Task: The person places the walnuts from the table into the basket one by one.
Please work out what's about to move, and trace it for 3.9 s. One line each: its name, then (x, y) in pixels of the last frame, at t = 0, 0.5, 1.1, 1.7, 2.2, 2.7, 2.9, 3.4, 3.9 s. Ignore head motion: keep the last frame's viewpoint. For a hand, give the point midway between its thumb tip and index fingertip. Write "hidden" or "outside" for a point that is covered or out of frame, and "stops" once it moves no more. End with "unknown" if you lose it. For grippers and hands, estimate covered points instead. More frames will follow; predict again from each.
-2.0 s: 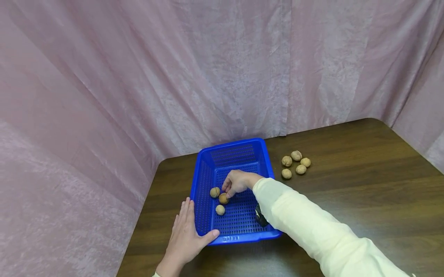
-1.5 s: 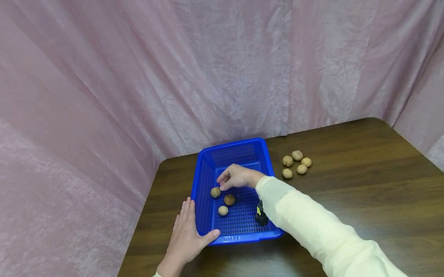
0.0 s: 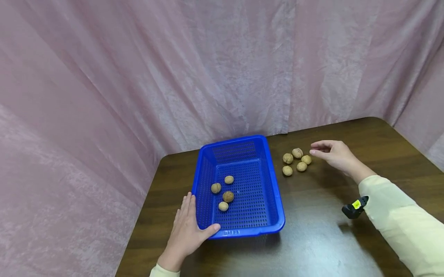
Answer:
light tan walnut: (307, 160) (307, 160) (306, 160) (309, 158) (310, 159) (311, 160) (311, 160) (312, 156) (299, 147)
right hand: (307, 148) (306, 153) (303, 155) (305, 156) (305, 158) (307, 160) (307, 159) (307, 156) (296, 147)

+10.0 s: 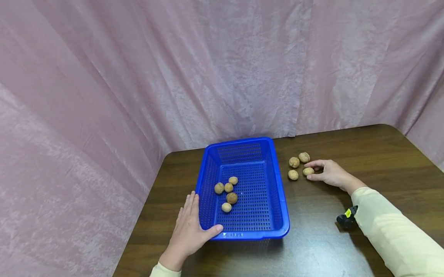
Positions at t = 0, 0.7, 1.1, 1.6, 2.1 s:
light tan walnut: (309, 172) (310, 170) (306, 164) (289, 157) (259, 150)
right hand: (303, 172) (304, 170) (301, 163) (283, 158) (255, 151)

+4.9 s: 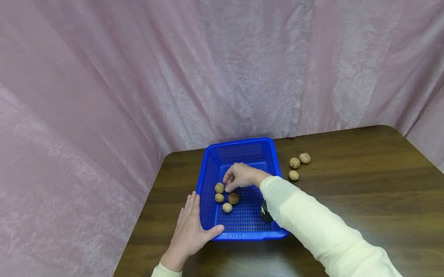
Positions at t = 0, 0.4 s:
right hand: (223, 186) (228, 164)

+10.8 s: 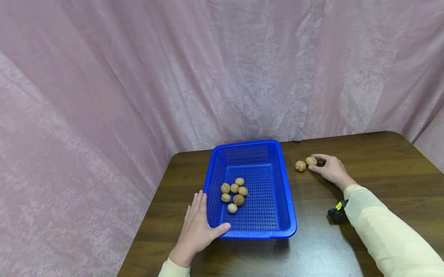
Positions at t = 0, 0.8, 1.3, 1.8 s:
pale ridged walnut: (312, 162) (314, 159) (305, 157) (287, 152)
right hand: (307, 160) (310, 158) (301, 157) (283, 152)

